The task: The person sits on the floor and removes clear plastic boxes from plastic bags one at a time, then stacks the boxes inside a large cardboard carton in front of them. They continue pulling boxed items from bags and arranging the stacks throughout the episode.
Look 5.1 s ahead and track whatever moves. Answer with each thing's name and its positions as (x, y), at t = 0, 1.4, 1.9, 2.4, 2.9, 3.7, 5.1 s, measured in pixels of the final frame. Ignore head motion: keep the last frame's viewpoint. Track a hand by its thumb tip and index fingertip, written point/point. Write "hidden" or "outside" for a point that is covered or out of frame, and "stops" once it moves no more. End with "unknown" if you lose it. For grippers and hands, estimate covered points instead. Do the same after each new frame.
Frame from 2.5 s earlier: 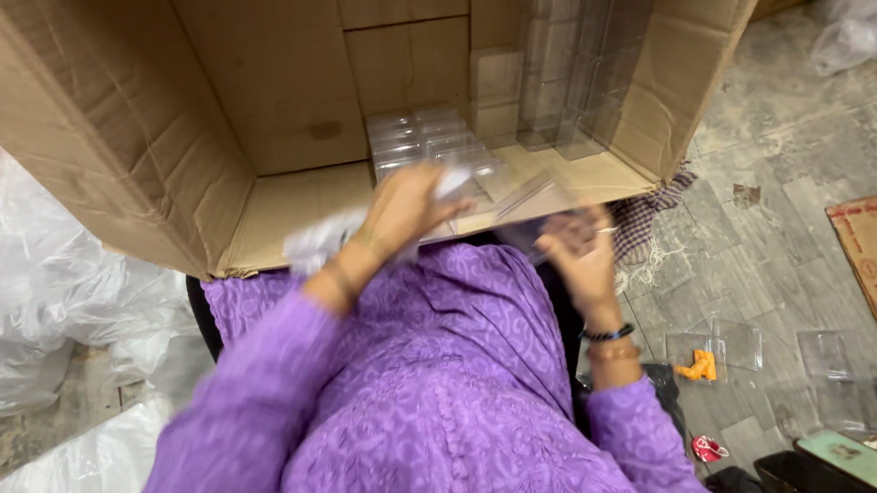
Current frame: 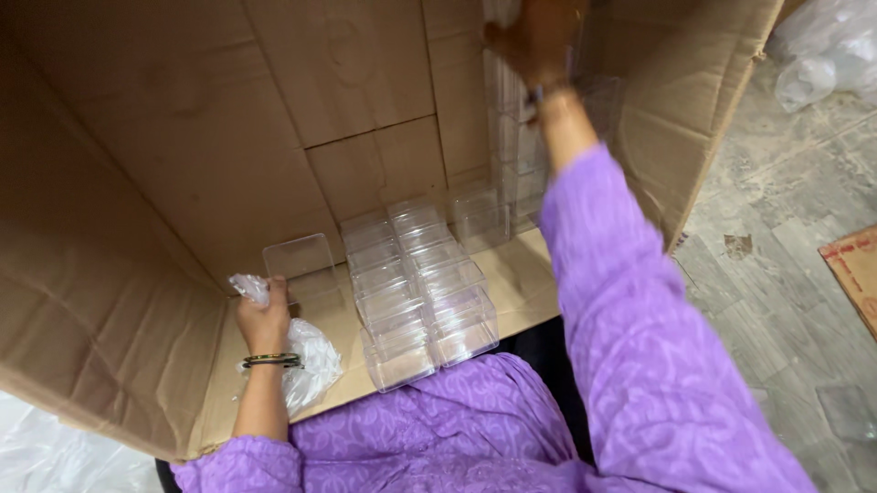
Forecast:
thin clear plastic bag: (299, 353) (300, 358) (303, 342) (306, 339) (311, 339) stops
clear plastic box: (303, 270) (298, 273) (304, 264) (314, 261) (316, 261) (319, 262) (311, 260)
clear plastic box: (478, 219) (478, 219) (478, 219) (478, 219) (478, 219) (472, 201) (464, 213)
clear plastic box: hidden (572, 53) (505, 214) (516, 265) (512, 270) (501, 276) (501, 276)
left hand: (279, 278)/(282, 288) (276, 280)/(279, 289) (282, 269)/(283, 280) (293, 267)/(294, 278) (295, 265)/(297, 276) (299, 266)/(302, 279) (291, 263)/(293, 277)

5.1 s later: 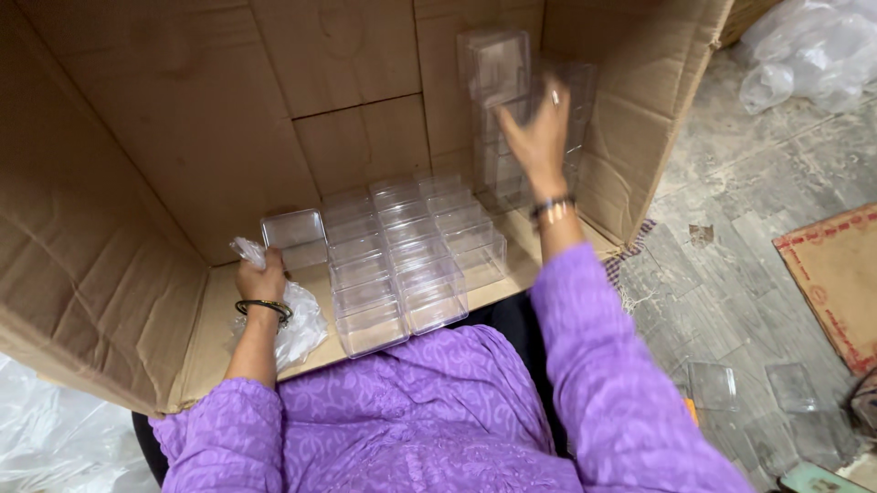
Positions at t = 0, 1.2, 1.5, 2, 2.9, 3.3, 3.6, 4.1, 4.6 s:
thin clear plastic bag: (295, 318) (284, 308) (287, 356) (342, 414) (374, 378) (365, 376) (360, 376) (364, 372) (355, 363)
clear plastic box: (295, 240) (273, 233) (275, 246) (534, 351) (521, 372) stops
clear plastic box: (521, 126) (549, 211) (473, 250) (484, 269) stops
left hand: (274, 242)/(276, 256) (245, 234)/(253, 243) (257, 262)/(261, 264) (339, 324)/(353, 316) (373, 336)/(372, 333) (360, 343)/(355, 337) (358, 342)/(358, 353) (357, 345)/(356, 364) (360, 344)/(361, 353)
right hand: (494, 110)/(539, 80) (524, 211)/(552, 190) (451, 268)/(452, 250) (518, 358)/(524, 327) (401, 322)/(399, 314) (392, 329)/(389, 325) (389, 336)/(384, 334) (393, 333)/(389, 327) (378, 341)/(372, 334)

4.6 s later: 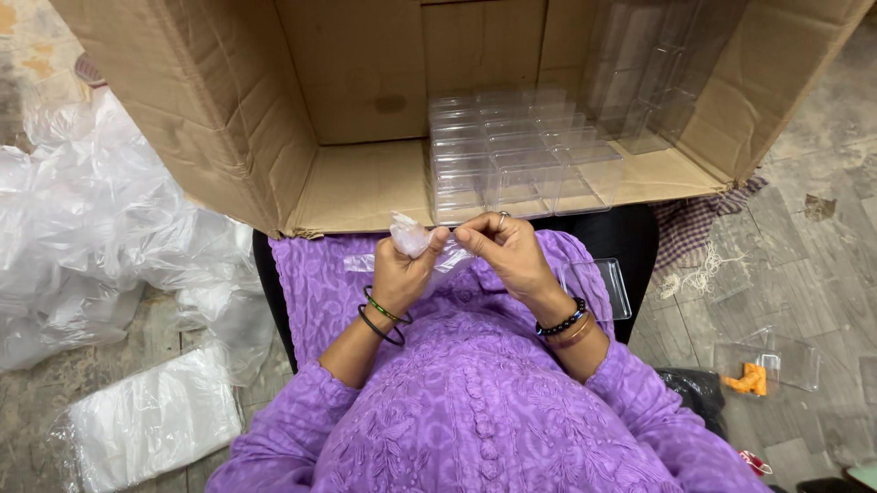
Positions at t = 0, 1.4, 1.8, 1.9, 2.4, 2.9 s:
thin clear plastic bag: (436, 253) (448, 272) (445, 274) (445, 276) (446, 277) (452, 284)
left hand: (445, 235)/(441, 248) (447, 239)/(448, 238) (445, 238)/(449, 232) (445, 237)/(447, 238) (445, 237)/(447, 247) (436, 251)/(450, 263)
right hand: (461, 236)/(456, 232) (472, 233)/(465, 228) (466, 238)/(462, 235) (464, 242)/(460, 241) (463, 239)/(461, 247) (487, 233)/(485, 239)

